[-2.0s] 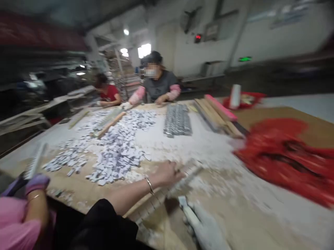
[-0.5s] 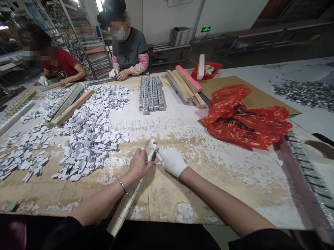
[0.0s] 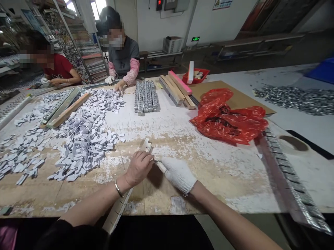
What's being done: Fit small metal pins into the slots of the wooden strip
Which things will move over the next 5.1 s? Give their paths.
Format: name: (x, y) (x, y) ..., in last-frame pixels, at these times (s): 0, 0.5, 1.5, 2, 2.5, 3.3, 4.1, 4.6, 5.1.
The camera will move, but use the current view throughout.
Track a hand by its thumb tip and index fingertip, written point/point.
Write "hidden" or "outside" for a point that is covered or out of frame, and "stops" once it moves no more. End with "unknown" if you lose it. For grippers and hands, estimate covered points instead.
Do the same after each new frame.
long slotted wooden strip: (127, 190) (127, 190) (130, 190) (131, 184) (128, 189) (128, 189) (128, 189) (131, 182) (131, 180)
white-handled pliers: (161, 167) (160, 180) (160, 167) (153, 154) (155, 156) (150, 178) (154, 174) (151, 161) (149, 158)
small flat metal piece: (154, 160) (155, 173) (153, 162) (150, 148) (151, 148) hidden hidden hidden hidden
small flat metal piece: hidden hidden hidden hidden hidden (144, 167) (146, 169) (147, 156) (148, 152)
left hand: (151, 161)/(155, 159) (150, 177)/(151, 180) (148, 157)/(143, 146) (146, 157)/(144, 152) (140, 149)/(138, 146) (143, 167)/(142, 169) (144, 163)/(146, 167) (142, 161)/(141, 153) (143, 162)/(141, 151)
right hand: (160, 163)/(158, 163) (163, 178)/(162, 180) (155, 162)/(155, 168) (152, 155)/(153, 154) (154, 154)/(154, 150) (147, 172)/(142, 166) (152, 170)/(151, 173) (151, 160)/(152, 160) (152, 160)/(151, 161)

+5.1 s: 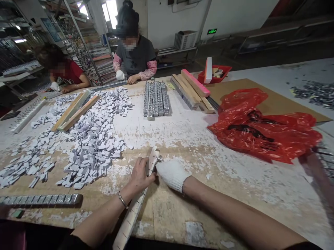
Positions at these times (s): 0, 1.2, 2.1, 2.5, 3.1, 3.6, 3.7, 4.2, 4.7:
long slotted wooden strip: (138, 198) outside outside outside (134, 213) (134, 208) (133, 209) (134, 210) (134, 204)
white-handled pliers: (159, 169) (162, 189) (169, 219) (168, 218) (160, 180) (160, 181) (159, 181) (159, 182) (169, 185)
small flat metal piece: hidden (152, 174) (157, 212) (159, 208) (156, 172) (156, 173) (156, 173) (156, 173) (159, 170)
left hand: (153, 174)/(151, 161) (149, 171)/(149, 173) (159, 210)/(153, 213) (155, 205)/(156, 212) (150, 181)/(147, 174) (150, 181)/(148, 176) (150, 181)/(148, 175) (151, 182)/(149, 176) (126, 158)/(128, 158)
right hand: (162, 171)/(161, 172) (160, 185)/(155, 175) (161, 214)/(161, 220) (164, 211)/(163, 221) (161, 179)/(161, 180) (161, 180)/(162, 181) (161, 180)/(162, 181) (161, 179)/(161, 178) (167, 180)/(166, 170)

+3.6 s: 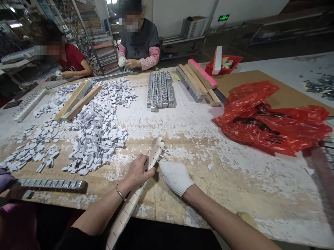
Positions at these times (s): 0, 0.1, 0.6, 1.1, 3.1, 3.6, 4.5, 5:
white-handled pliers: (162, 169) (161, 169) (161, 170) (170, 172) (157, 166) (156, 165) (163, 178) (165, 197)
small flat metal piece: hidden hidden hidden (124, 136) (155, 159) (155, 158) hidden hidden
small flat metal piece: hidden hidden hidden hidden hidden hidden (141, 159) (156, 189)
left hand: (152, 168)/(150, 163) (152, 168)/(150, 163) (153, 169)/(151, 164) (129, 146)/(131, 146) (150, 166)/(146, 164) (150, 167)/(146, 165) (139, 159)/(138, 160) (154, 188)/(149, 191)
right hand: (163, 168)/(163, 169) (162, 168)/(163, 169) (162, 167)/(162, 166) (168, 168)/(167, 159) (158, 166)/(160, 167) (157, 166)/(158, 165) (160, 174)/(156, 164) (161, 192)/(158, 191)

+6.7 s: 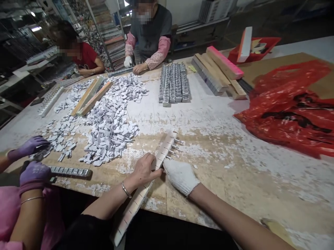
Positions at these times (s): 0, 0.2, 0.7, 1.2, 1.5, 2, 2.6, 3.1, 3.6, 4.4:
long slotted wooden strip: (148, 182) (147, 177) (152, 184) (152, 184) (152, 184) (145, 183) (144, 177) (149, 171) stops
white-handled pliers: (166, 169) (169, 166) (172, 178) (172, 197) (178, 207) (167, 172) (162, 170) (172, 165) (171, 174) (181, 203)
small flat metal piece: hidden hidden (145, 158) (163, 188) (167, 199) (163, 164) (160, 163) (164, 158) hidden hidden
small flat metal piece: hidden hidden hidden hidden hidden hidden hidden hidden (135, 147) (170, 195)
left hand: (160, 170)/(156, 165) (146, 153)/(145, 154) (141, 157)/(141, 159) (161, 187)/(157, 192) (166, 194)/(161, 196) (156, 170)/(152, 161) (154, 171)/(150, 167) (140, 145)/(141, 144) (134, 148)/(135, 148) (168, 196)/(167, 195)
right hand: (166, 167)/(167, 167) (168, 165)/(168, 161) (169, 173)/(163, 160) (167, 192)/(163, 190) (170, 198)/(171, 207) (167, 171)/(167, 173) (162, 171)/(164, 171) (170, 163)/(168, 159) (167, 170)/(164, 159) (176, 196)/(176, 201)

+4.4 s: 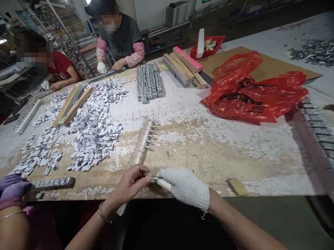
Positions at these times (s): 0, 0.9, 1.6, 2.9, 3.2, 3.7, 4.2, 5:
long slotted wooden strip: (137, 161) (137, 161) (137, 161) (137, 161) (134, 168) stops
white-handled pliers: (164, 184) (161, 180) hidden (158, 181) (152, 161) (147, 158) (155, 164) (147, 162)
small flat metal piece: (153, 180) (149, 170) hidden (150, 177) (146, 156) (144, 154) (146, 156) hidden
small flat metal piece: hidden hidden hidden hidden hidden hidden (115, 135) (124, 143)
left hand: (150, 180)/(150, 180) (128, 159)/(131, 161) (131, 161)/(132, 162) (147, 174)/(147, 181) (140, 159)/(135, 150) (140, 162)/(138, 153) (119, 139)/(122, 137) (120, 147)/(122, 149)

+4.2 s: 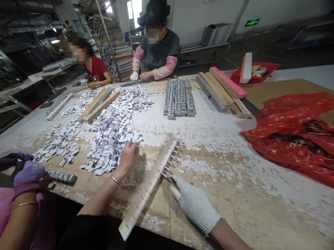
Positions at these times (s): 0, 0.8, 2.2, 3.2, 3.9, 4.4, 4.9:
long slotted wooden strip: (151, 182) (151, 182) (151, 182) (151, 184) (156, 188) stops
white-handled pliers: (175, 190) (171, 189) (170, 218) (161, 185) (176, 195) (171, 210) (176, 216)
small flat metal piece: (137, 144) (150, 159) (163, 209) (159, 177) (162, 183) hidden hidden
left hand: (139, 149)/(142, 148) (145, 162)/(145, 164) (159, 201)/(160, 207) (155, 186)/(151, 179) (137, 144)/(139, 146) (160, 196)/(156, 197) (164, 203)/(162, 204)
right hand: (173, 186)/(170, 177) (167, 184)/(161, 178) (166, 208)/(168, 216) (163, 185)/(162, 184) (174, 191)/(169, 181) (167, 203)/(161, 194) (172, 208)/(165, 209)

